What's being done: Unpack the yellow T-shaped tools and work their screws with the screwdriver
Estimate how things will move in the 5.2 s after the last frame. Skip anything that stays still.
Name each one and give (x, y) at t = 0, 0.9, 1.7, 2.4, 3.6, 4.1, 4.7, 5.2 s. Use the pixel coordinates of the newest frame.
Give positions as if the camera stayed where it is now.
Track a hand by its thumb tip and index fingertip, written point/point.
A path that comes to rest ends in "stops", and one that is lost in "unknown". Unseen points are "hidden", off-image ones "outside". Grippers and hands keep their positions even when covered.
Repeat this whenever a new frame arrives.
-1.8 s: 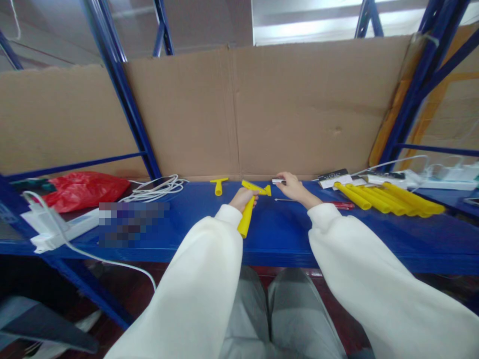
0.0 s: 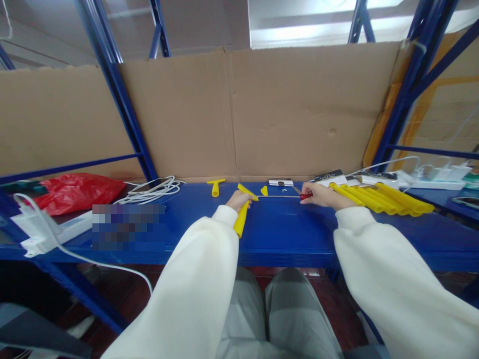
red-handled screwdriver: (299, 196) (299, 197) (290, 194) stops
left hand: (253, 198)/(255, 197) (255, 199)/(256, 199) (245, 203)/(249, 201) (243, 202)/(242, 200) (244, 201)/(244, 201) (245, 206)/(249, 205) stops
right hand: (299, 201)/(304, 196) (300, 201)/(303, 196) (292, 196)/(291, 195) (291, 198)/(292, 194) (292, 196)/(292, 196) (291, 199)/(294, 198) stops

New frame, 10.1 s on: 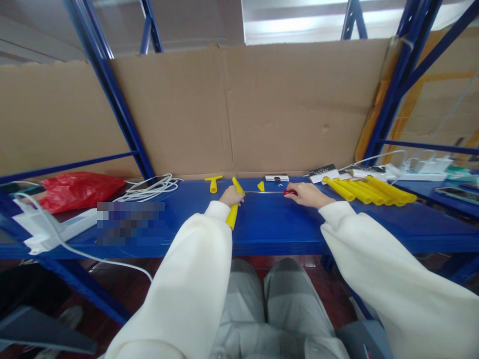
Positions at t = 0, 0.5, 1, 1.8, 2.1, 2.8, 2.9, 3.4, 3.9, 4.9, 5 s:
left hand: (242, 197)/(245, 199) (241, 197)/(245, 199) (241, 197)/(245, 198) (241, 197)/(245, 198) (242, 198)/(245, 199) (242, 198)/(245, 199) (242, 198)/(245, 199) (243, 198)/(246, 198) (244, 195)/(246, 197) (243, 193)/(241, 180) (242, 193)/(241, 180)

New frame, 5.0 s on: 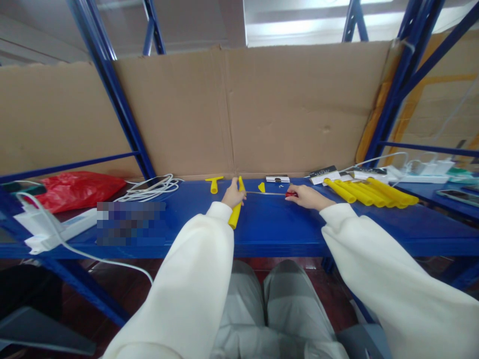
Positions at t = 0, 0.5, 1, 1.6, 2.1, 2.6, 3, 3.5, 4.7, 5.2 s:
yellow T-shaped scraper tool: (238, 204) (237, 202) (239, 202) (241, 204) (247, 202) stops
left hand: (243, 193)/(241, 181) (241, 185)/(238, 175) (247, 190)/(250, 182) (252, 193)/(258, 184) (258, 194)/(262, 187) unknown
right hand: (286, 196)/(287, 197) (290, 197)/(291, 196) (297, 196)/(294, 195) (292, 191)/(288, 189) (286, 187)/(282, 185) (283, 187)/(282, 188) (282, 188)/(280, 188) (279, 188)/(279, 188) (282, 189)/(280, 192) (281, 187)/(280, 188)

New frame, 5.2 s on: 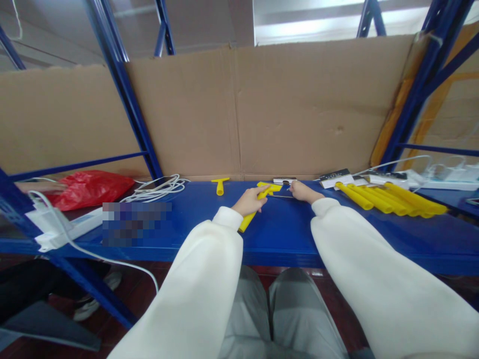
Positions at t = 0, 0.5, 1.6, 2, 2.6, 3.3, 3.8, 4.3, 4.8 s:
red-handled screwdriver: (292, 197) (292, 197) (292, 197) (292, 197) (292, 197) (292, 197) (306, 199) (306, 199) (306, 190)
left hand: (266, 199)/(271, 185) (261, 194)/(262, 184) (270, 199)/(268, 191) (272, 203)/(270, 192) (273, 203)/(270, 192) (274, 197)/(269, 186) (254, 190)/(248, 179) (254, 195)/(252, 185) (254, 196)/(252, 186)
right hand: (290, 189)/(288, 191) (286, 184)/(283, 186) (270, 186)/(272, 189) (270, 187)/(273, 190) (267, 186)/(271, 188) (269, 182)/(269, 185) (299, 190)/(300, 190) (302, 202)/(305, 202) (305, 192)/(306, 193)

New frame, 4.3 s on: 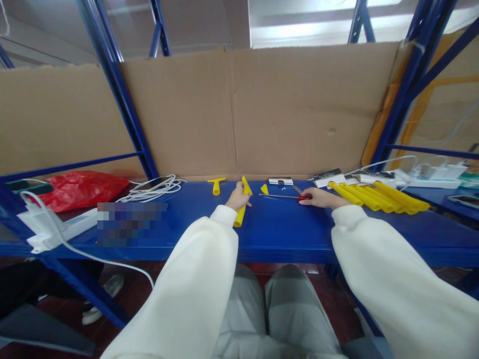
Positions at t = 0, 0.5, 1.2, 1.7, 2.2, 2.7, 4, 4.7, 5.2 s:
right hand: (297, 201)/(299, 201) (299, 192)/(300, 192) (296, 192)/(297, 191) (296, 192)/(296, 191) (296, 192)/(297, 191) (296, 192)/(297, 191) (292, 197)/(296, 196) (291, 197)/(295, 197) (289, 200)/(298, 198)

